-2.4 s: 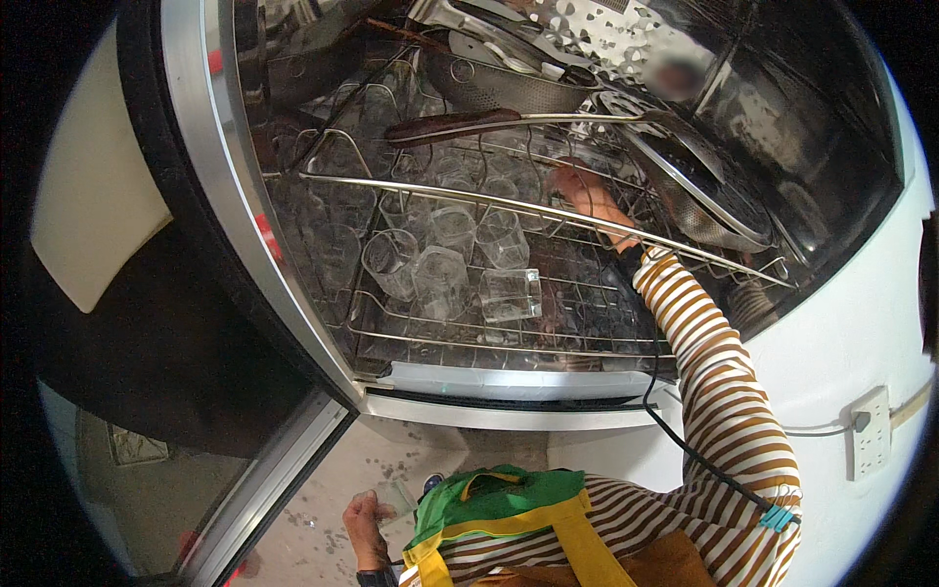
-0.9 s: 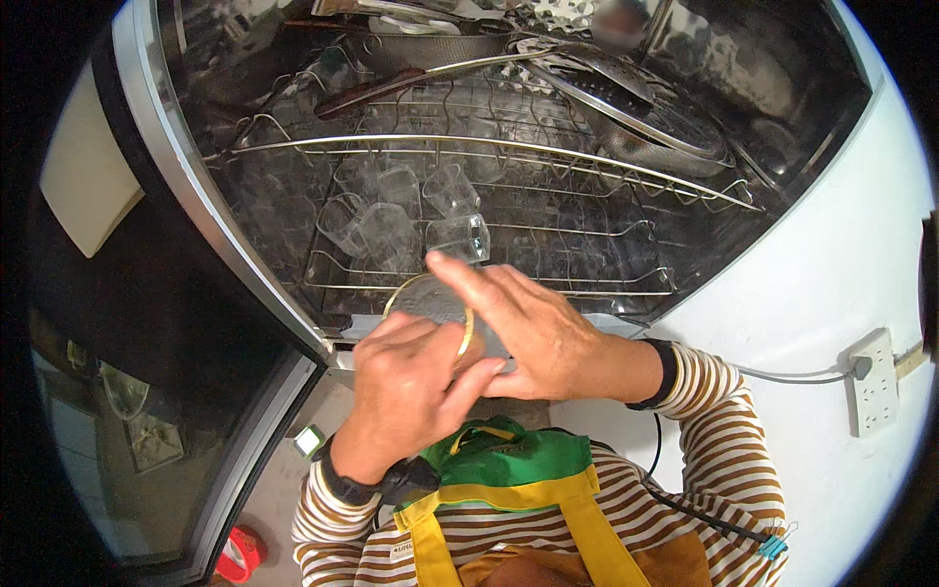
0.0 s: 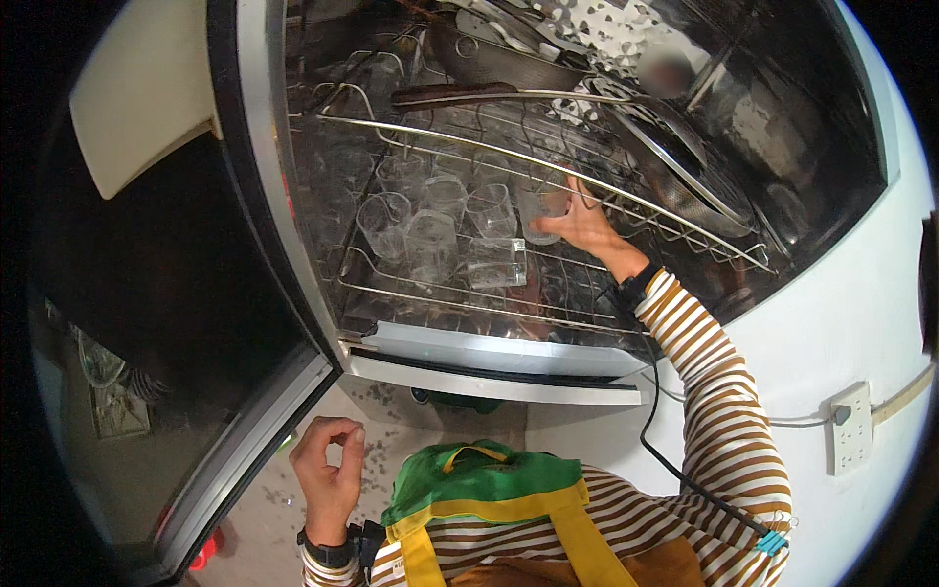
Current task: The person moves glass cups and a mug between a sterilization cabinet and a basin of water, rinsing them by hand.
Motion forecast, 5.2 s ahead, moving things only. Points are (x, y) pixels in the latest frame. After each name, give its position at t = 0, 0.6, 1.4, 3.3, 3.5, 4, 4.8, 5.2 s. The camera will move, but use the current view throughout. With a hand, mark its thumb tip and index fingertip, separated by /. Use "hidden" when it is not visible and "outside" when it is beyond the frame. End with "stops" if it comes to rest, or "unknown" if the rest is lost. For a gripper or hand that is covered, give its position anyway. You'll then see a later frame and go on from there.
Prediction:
clear glass mug with handle: hidden hidden hidden (94, 274) (94, 274) (94, 274) (93, 256) (125, 301)
left hand: (358, 432)/(353, 429) (345, 427)/(340, 426) (378, 484)/(372, 482) unknown
right hand: (534, 226)/(557, 167) (531, 225)/(549, 176) (547, 437)/(532, 376) (286, 514)/(288, 500) (301, 535)/(309, 522) (278, 551)/(284, 544) (92, 335)/(94, 303) (109, 310)/(132, 286)

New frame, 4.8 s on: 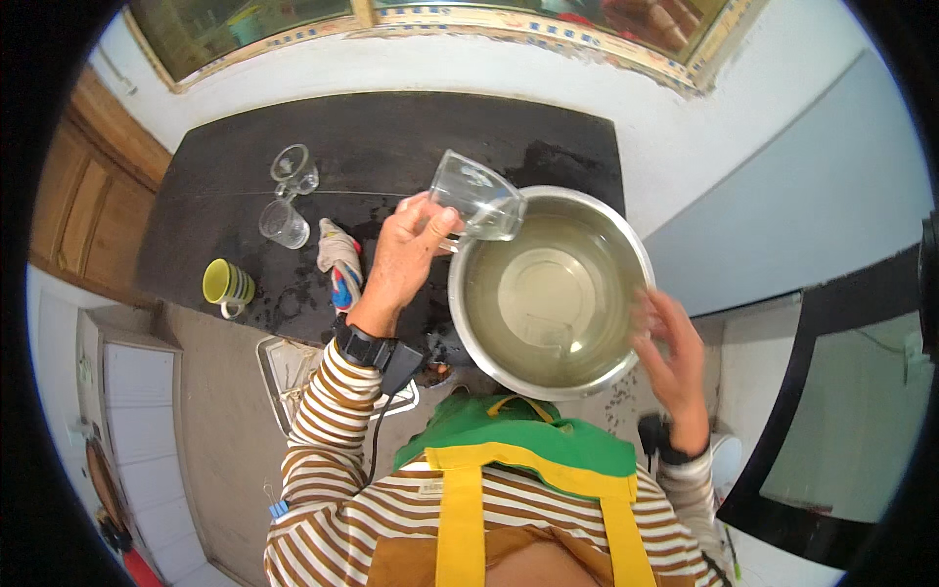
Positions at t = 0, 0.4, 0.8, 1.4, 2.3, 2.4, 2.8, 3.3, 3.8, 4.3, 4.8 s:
clear glass mug with handle: (477, 198) (554, 264) (549, 266) (569, 271) (587, 263) (579, 261) (554, 265) (555, 255) (532, 263) stops
small clear glass tumbler: (547, 336) (547, 336) (547, 336) (547, 336) (547, 336) (547, 336) (547, 336) (547, 336) (547, 336) (547, 326) (582, 303)
left hand: (448, 213)/(453, 218) (521, 245)/(539, 277) (540, 258)/(541, 274) (567, 260)/(570, 274) (589, 287)/(594, 283) (582, 265)/(589, 271) (534, 235)/(546, 254) (531, 239)/(540, 251) (527, 259)/(530, 252) (524, 276)/(519, 266) (552, 317)/(548, 307)
right hand: (633, 341)/(648, 291) (555, 286)/(563, 242) (561, 281)/(564, 245) (582, 249)/(570, 267) (598, 238)/(577, 265) (594, 243)/(583, 243) (551, 285)/(553, 240) (575, 252)/(570, 246) (570, 303)/(568, 282) (547, 350)/(551, 314) (577, 333)/(585, 281)

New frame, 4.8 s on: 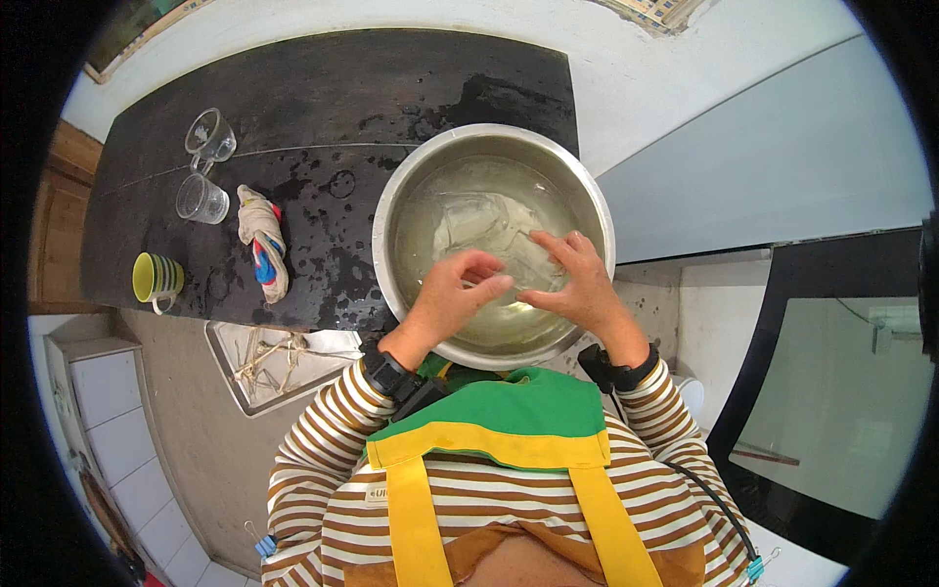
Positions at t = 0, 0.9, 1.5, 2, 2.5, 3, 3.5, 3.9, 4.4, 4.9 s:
clear glass mug with handle: (469, 220) (469, 220) (469, 220) (469, 220) (469, 220) (469, 220) (474, 219) (491, 209) (503, 190) (607, 429)
small clear glass tumbler: (534, 264) (510, 260) (516, 260) (530, 273) (538, 266) (551, 274) (571, 297) (602, 364) (607, 408) (642, 496)
left hand: (500, 279)/(495, 266) (503, 279)/(518, 265) (500, 275)/(525, 261) (468, 303)/(479, 295) (500, 290)/(499, 270) (515, 292)/(518, 283) (459, 221)/(459, 222) (442, 200)/(456, 203) (451, 204)/(455, 206) (577, 412)/(581, 418)
right hand: (529, 296)/(537, 236) (543, 249)/(523, 236) (551, 249)/(535, 227) (544, 269)/(543, 250) (559, 251)/(552, 242) (538, 302)/(552, 250) (551, 319)/(593, 266) (573, 378)/(623, 342) (576, 420)/(621, 390) (624, 505)/(652, 486)

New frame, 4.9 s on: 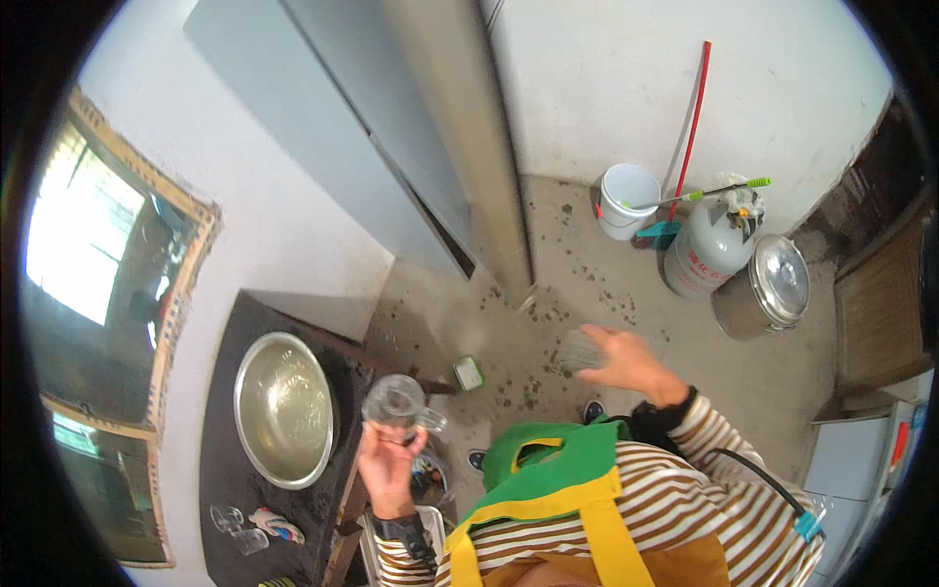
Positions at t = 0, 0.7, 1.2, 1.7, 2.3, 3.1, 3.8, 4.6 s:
clear glass mug with handle: (395, 405) (501, 335) (504, 299) (496, 273) (491, 256) (490, 262) (498, 264) (524, 269)
small clear glass tumbler: (581, 351) (691, 204) (585, 96) (508, 49) (405, 20) (383, 50) (375, 33) (343, 52)
left hand: (365, 425)/(374, 423) (476, 347)/(484, 349) (492, 321)/(501, 320) (493, 293)/(500, 288) (495, 272)/(498, 268) (492, 280)/(497, 274) (503, 280)/(508, 273) (536, 274)/(533, 278)
right hand: (585, 375)/(587, 326) (692, 221)/(695, 190) (592, 108)/(578, 83) (518, 58)/(498, 41) (415, 27)/(395, 15) (393, 50)/(371, 48) (379, 36)/(360, 29) (343, 56)/(331, 55)

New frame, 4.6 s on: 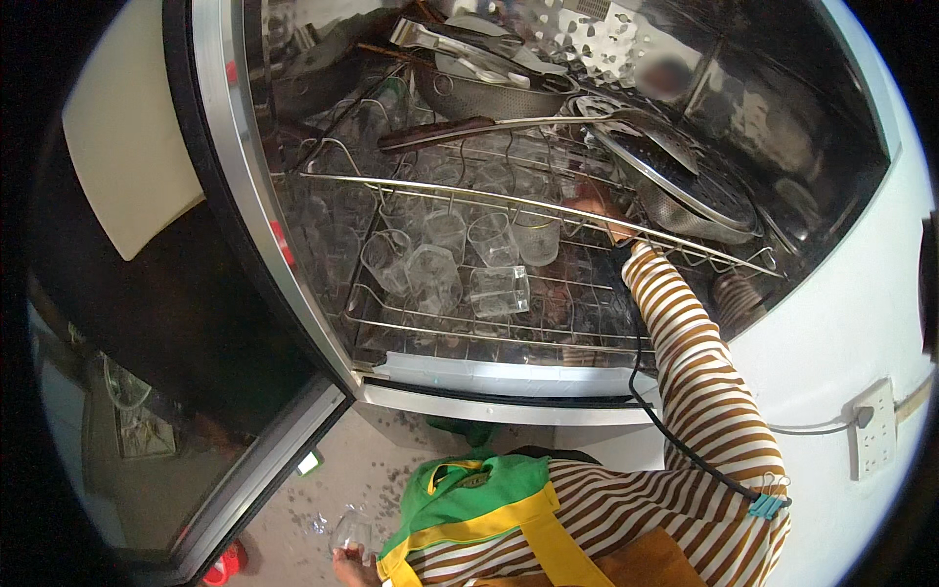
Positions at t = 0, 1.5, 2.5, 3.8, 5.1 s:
clear glass mug with handle: (352, 533) (397, 477) (591, 286) (576, 280) hidden
left hand: (347, 546)/(349, 541) (371, 492)/(378, 499) (424, 422)/(413, 391) (355, 457)/(357, 452) outside
right hand: (564, 201)/(568, 177) (595, 283)/(594, 245) (584, 338)/(598, 250) (577, 325)/(587, 256) (395, 527)/(378, 506)

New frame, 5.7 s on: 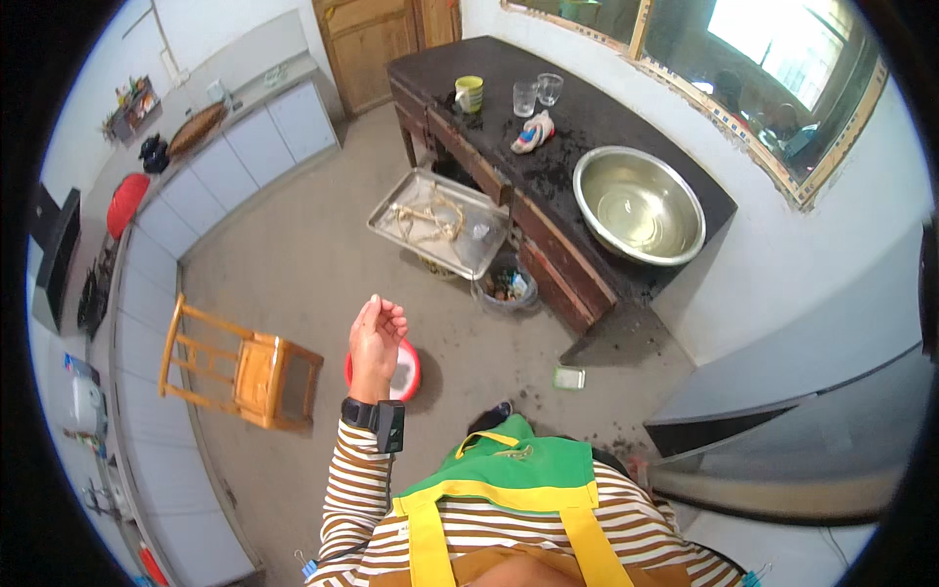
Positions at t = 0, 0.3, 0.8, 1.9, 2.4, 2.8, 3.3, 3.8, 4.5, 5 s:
ribbed clear glass tumbler: (524, 100) (524, 100) (524, 100) (612, 151) (631, 230) (620, 243) (646, 249) (664, 246) (638, 263) (634, 265)
left hand: (374, 291)/(387, 302) (436, 173)/(444, 184) (509, 91)/(506, 88) (595, 146)/(596, 147) (625, 221)/(624, 227) (627, 232)/(626, 239) (645, 227)/(653, 238) (660, 233)/(669, 241) (642, 260)/(638, 264) (565, 112)/(569, 108)
right hand: (617, 467)/(618, 458) (598, 486)/(605, 481) (557, 457)/(563, 455) (624, 180)/(648, 163) (620, 237)/(646, 227) (610, 256)/(633, 246) (664, 244)/(642, 253) (679, 238)/(671, 243) (628, 262)/(645, 250) (627, 275)/(650, 253)

